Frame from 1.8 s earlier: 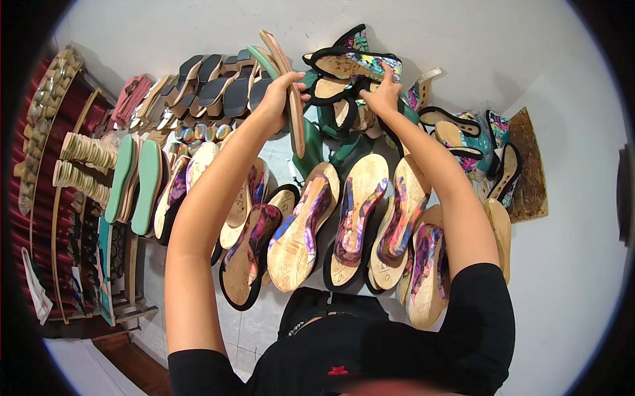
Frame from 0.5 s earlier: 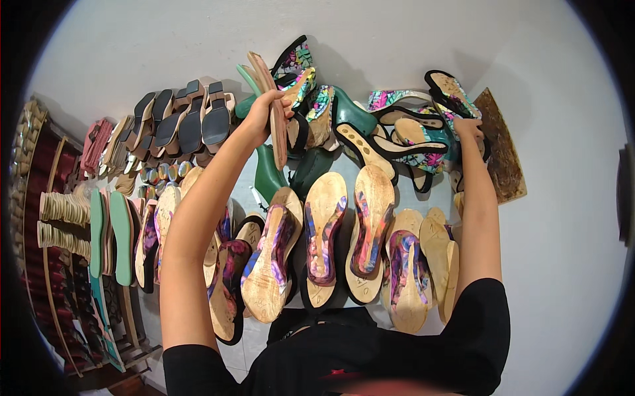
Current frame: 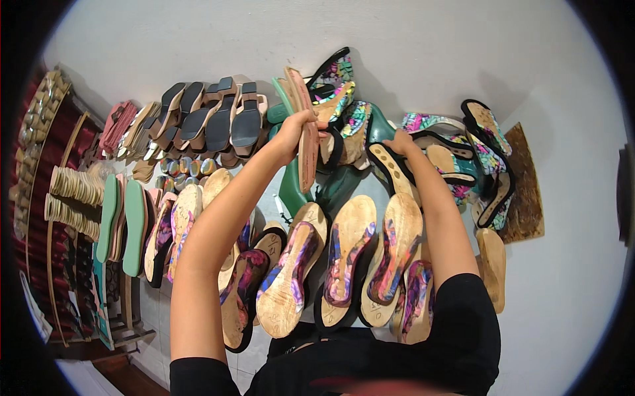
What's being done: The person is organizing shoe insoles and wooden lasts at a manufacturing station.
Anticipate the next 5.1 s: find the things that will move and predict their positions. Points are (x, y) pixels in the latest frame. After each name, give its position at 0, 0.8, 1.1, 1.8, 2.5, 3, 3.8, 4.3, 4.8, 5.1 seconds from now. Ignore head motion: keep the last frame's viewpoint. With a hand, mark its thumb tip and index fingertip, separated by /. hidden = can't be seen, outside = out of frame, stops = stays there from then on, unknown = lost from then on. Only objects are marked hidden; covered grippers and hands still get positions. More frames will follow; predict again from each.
mint green insole: (284, 99) (271, 106) (272, 110) (257, 99) (282, 108) (299, 112) (293, 92) (273, 97) (270, 106) (273, 108)
beige insole with pink underside: (307, 129) (283, 136) (290, 140) (266, 128) (294, 133) (307, 139) (320, 119) (300, 125) (296, 133) (300, 134)
floral wedge sole with black trim: (332, 71) (332, 71) (315, 79) (257, 108) (265, 106) stops
floral wedge sole with black trim: (335, 102) (325, 106) (318, 105) (276, 121) (262, 141) stops
floral wedge sole with black trim: (352, 131) (352, 131) (326, 145) (253, 168) (292, 187) stops
green plastic shoe last: hidden hidden hidden hidden (351, 140) (350, 134) (340, 116) stops
left hand: (312, 115)/(319, 115) (292, 124)/(301, 127) (295, 126)/(304, 126) (275, 114)/(275, 115) (304, 126)/(306, 127) (316, 128)/(324, 132) (322, 98)/(333, 98) (299, 104)/(310, 102) (299, 112)/(306, 119) (303, 115)/(311, 122)
right hand: (383, 141)/(396, 131) (342, 111)/(371, 115) (333, 122)/(338, 130) (290, 132)/(293, 132) (360, 168)/(369, 145) (355, 149)/(367, 143) (366, 170)/(349, 155) (372, 152)/(360, 145) (385, 141)/(372, 135) (395, 132)/(380, 126)

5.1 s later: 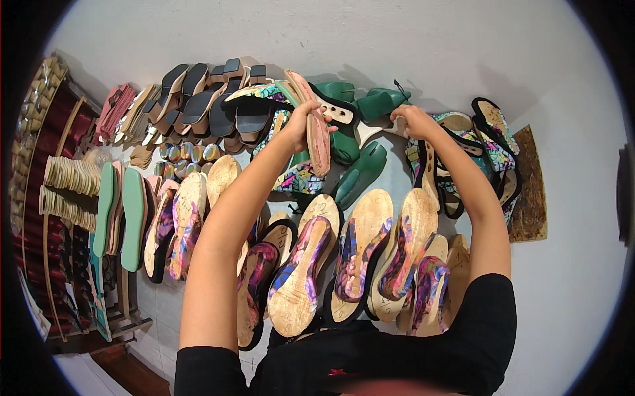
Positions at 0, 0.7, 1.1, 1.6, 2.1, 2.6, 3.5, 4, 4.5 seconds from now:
mint green insole: (287, 94) (313, 92) (318, 78) (258, 86) (228, 98) (234, 88) (255, 91) (203, 103) (194, 107)
beige insole with pink underside: (314, 123) (336, 120) (358, 97) (290, 93) (260, 103) (269, 94) (288, 104) (227, 106) (216, 108)
cream insole: (379, 129) (461, 80) (386, 56) (306, 75) (273, 86) (284, 80) (305, 88) (254, 94) (244, 95)
white insole: hidden (455, 87) (379, 70) (298, 86) (267, 97) (277, 91) (297, 98) (246, 106) (236, 107)
green plastic shoe last: (377, 105) (377, 105) (377, 105) (383, 128) (380, 123) (405, 116) (435, 141) (435, 119) (435, 119)
left hand: (318, 103)/(326, 110) (347, 102)/(347, 108) (347, 60)/(367, 73) (300, 79)/(308, 73) (269, 91)/(279, 85) (279, 81)/(291, 80) (301, 90)/(313, 87) (248, 99)/(260, 90) (235, 100)/(248, 92)
right hand: (409, 125)/(395, 118) (488, 85)/(466, 74) (431, 90)/(418, 76) (381, 119)/(380, 103) (373, 133)/(389, 120) (402, 119)/(418, 109) (424, 107)/(431, 96) (383, 137)/(377, 129) (391, 141)/(379, 122)

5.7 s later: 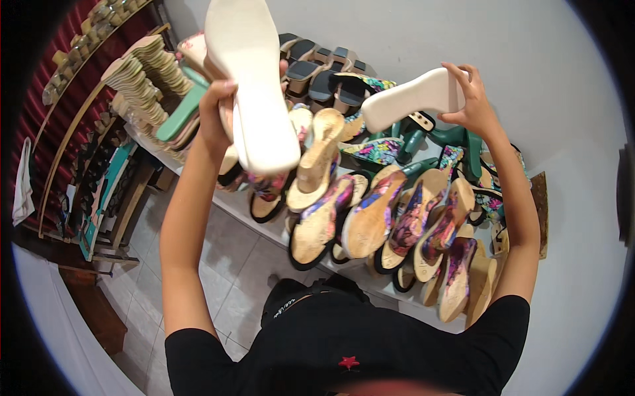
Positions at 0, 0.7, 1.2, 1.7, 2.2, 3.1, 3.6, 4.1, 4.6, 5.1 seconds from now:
mint green insole: (196, 79) (95, 193) (98, 158) (113, 137) (118, 141) (133, 132) (135, 127) (149, 124) (142, 121) (139, 120)
beige insole with pink underside: (213, 79) (102, 185) (105, 152) (121, 131) (127, 137) (142, 131) (146, 129) (161, 123) (159, 131) (157, 134)
cream insole: (254, 84) (110, 188) (108, 153) (117, 135) (120, 133) (218, 107) (228, 122) (183, 108) stops
white insole: (240, 134) (113, 227) (104, 190) (104, 165) (106, 166) (124, 130) (128, 129) (141, 123) (199, 111) (212, 116)
off-white square-toed insole: (415, 97) (180, 114) (184, 107) (196, 103) (163, 94) stops
left hand: (231, 84)/(274, 62) (108, 197)/(130, 170) (107, 160)/(134, 137) (118, 146)/(148, 125) (126, 152)/(150, 131) (141, 134)/(163, 125) (139, 127)/(168, 126) (157, 128)/(181, 123) (148, 121)/(171, 115) (143, 120)/(172, 121)
right hand: (444, 112)/(449, 65) (244, 103)/(220, 61) (227, 91)/(204, 69) (233, 97)/(209, 76) (175, 113)/(185, 75) (215, 121)/(246, 112) (228, 123)/(262, 118) (147, 153)/(179, 123) (213, 121)/(239, 104) (224, 119)/(253, 107)

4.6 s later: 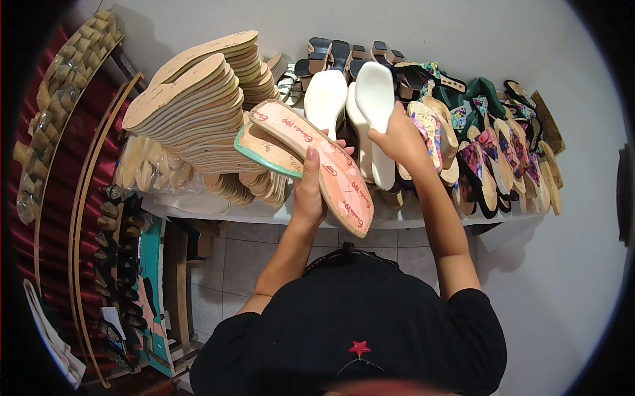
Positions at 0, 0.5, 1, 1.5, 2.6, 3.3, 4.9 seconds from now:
mint green insole: (276, 157) (268, 159) (291, 177) (311, 165) (320, 151) (335, 131) (367, 113)
beige insole with pink underside: (319, 161) (316, 166) (330, 162) (401, 111) (370, 125) stops
left hand: (311, 149)/(329, 135) (297, 151)/(333, 142) (294, 162)/(316, 132) (365, 165)/(353, 146) (332, 157)/(320, 134) (334, 140)/(317, 117) (346, 140)/(333, 115)
right hand: (374, 131)/(393, 107) (361, 129)/(387, 110) (386, 177)/(380, 148) (442, 99)/(448, 94) (358, 126)/(395, 97) (361, 119)/(390, 94) (360, 122)/(390, 105)

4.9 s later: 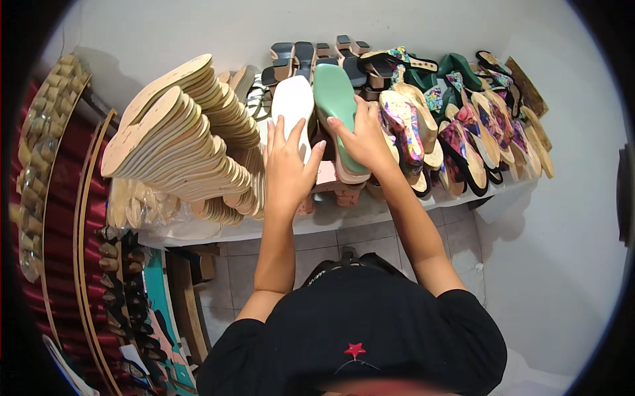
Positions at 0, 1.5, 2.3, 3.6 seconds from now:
floral wedge sole with black trim: hidden (471, 86) (471, 86) (496, 49)
left hand: (321, 146)/(304, 123) (480, 151)/(486, 150) (485, 74)/(479, 74) (428, 108)/(431, 93)
right hand: (333, 124)/(362, 101) (539, 184)/(538, 180) (494, 84)/(490, 80) (493, 57)/(494, 53)

